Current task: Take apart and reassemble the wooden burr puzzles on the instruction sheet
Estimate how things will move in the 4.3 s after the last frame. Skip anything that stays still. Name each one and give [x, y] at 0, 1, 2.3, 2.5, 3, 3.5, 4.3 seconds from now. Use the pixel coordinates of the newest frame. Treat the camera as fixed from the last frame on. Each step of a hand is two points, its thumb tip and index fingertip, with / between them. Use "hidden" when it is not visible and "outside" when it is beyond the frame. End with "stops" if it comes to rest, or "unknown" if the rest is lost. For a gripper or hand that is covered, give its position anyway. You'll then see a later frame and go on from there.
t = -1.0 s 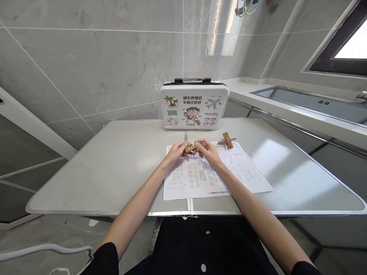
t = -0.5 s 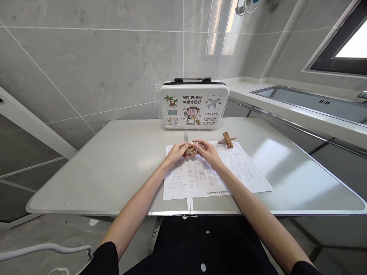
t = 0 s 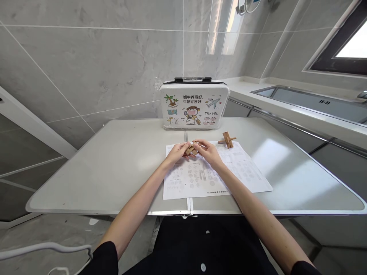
left hand: [192, 142]/[195, 148] [192, 142]/[193, 147] [185, 139]/[186, 143] [184, 139]/[185, 144] [183, 138]/[183, 141] [190, 142]/[191, 145] [199, 157]/[196, 143]
right hand: [195, 145]/[193, 143] [195, 144]/[193, 142] [193, 154]/[189, 144] [193, 156]/[187, 151] [194, 145]/[196, 148] [194, 145]/[194, 152] [196, 144]/[201, 151]

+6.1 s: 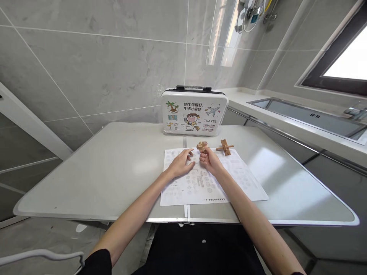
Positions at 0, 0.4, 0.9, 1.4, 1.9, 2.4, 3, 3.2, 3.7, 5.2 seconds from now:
small light wooden burr puzzle: [202, 146] [210, 147] [214, 147] stops
left hand: [194, 163]/[196, 150] [194, 165]/[197, 157] [194, 165]/[197, 161] [193, 165]/[195, 163] [192, 165]/[195, 163] [192, 164]/[195, 162] [192, 164]/[195, 163] [192, 164]/[195, 163] [192, 164]/[195, 162] [190, 164]/[192, 164]
right hand: [203, 145]/[203, 152] [210, 145]/[211, 151] [210, 144]/[210, 150] [191, 152]/[192, 157] [191, 153]/[191, 158] [191, 154]/[190, 159] [191, 154]/[191, 159] [191, 154]/[190, 159] [191, 154]/[191, 159] [188, 154]/[187, 159]

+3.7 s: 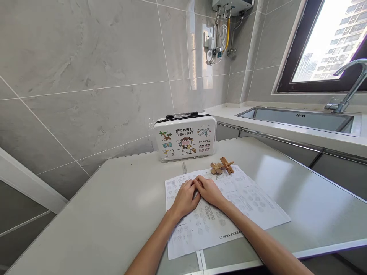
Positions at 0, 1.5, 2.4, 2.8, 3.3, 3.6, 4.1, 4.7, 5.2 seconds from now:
brown wooden cross burr puzzle: [227, 165] [227, 165] [227, 165] [227, 165] [225, 165] [225, 165] [226, 165] [201, 168] [190, 180]
left hand: [199, 192]/[202, 189] [196, 193]/[199, 193] [196, 193]/[200, 192] [197, 193]/[201, 191] [197, 193]/[201, 191] [197, 193]/[201, 191] [198, 193]/[202, 192] [198, 189]/[192, 174] [197, 185]/[185, 172]
right hand: [195, 181]/[196, 186] [192, 182]/[193, 188] [193, 181]/[193, 187] [205, 167]/[206, 178] [226, 162]/[221, 172] [227, 163]/[223, 170] [223, 163]/[222, 169] [200, 175]/[197, 179] [196, 191]/[195, 195]

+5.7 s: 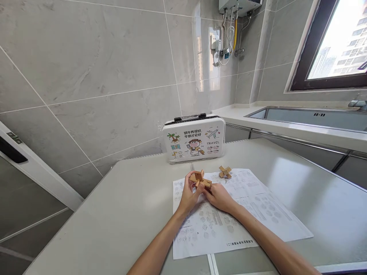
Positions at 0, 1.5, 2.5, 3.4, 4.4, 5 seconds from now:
flat brown notched wooden piece: hidden hidden hidden hidden [184, 182] [177, 191]
left hand: [202, 185]/[196, 172] [210, 192]/[198, 173] [209, 190]/[200, 173] [206, 185]/[207, 182] [187, 180]/[186, 183] [209, 194]/[197, 170]
right hand: [202, 189]/[202, 194] [205, 177]/[209, 186] [206, 176]/[211, 185] [209, 173]/[212, 182] [208, 173]/[213, 182] [206, 176]/[211, 186]

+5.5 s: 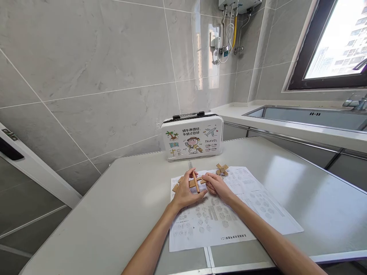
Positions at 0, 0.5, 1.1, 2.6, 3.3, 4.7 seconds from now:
brown wooden cross burr puzzle: [197, 183] [200, 180] [201, 179] [206, 173] [201, 181] [198, 186]
flat brown slotted wooden piece: [196, 183] [195, 181] [194, 181] [188, 178] [193, 184] [193, 188]
left hand: [205, 192]/[197, 170] [203, 190]/[195, 172] [201, 189]/[196, 172] [197, 182]/[187, 168] [203, 190]/[196, 175] [202, 190]/[201, 179]
right hand: [202, 175]/[211, 183] [205, 172]/[214, 181] [206, 172]/[215, 180] [212, 168]/[220, 177] [205, 174]/[208, 180] [203, 177]/[203, 180]

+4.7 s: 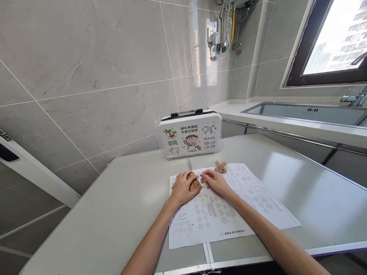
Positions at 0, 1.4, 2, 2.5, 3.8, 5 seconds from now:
small light wooden burr puzzle: [221, 167] [219, 165] [202, 167] [194, 178] stops
flat brown slotted wooden piece: [192, 186] [192, 184] [179, 178] stops
left hand: [200, 187]/[200, 177] [201, 186]/[198, 179] [198, 177]/[195, 169] [198, 177]/[203, 178] [200, 177]/[199, 169] [206, 184]/[201, 174]
right hand: [201, 175]/[201, 178] [217, 163]/[222, 168] [204, 171]/[210, 180] [197, 182]/[205, 189] [199, 177]/[199, 178] [199, 175]/[197, 176]

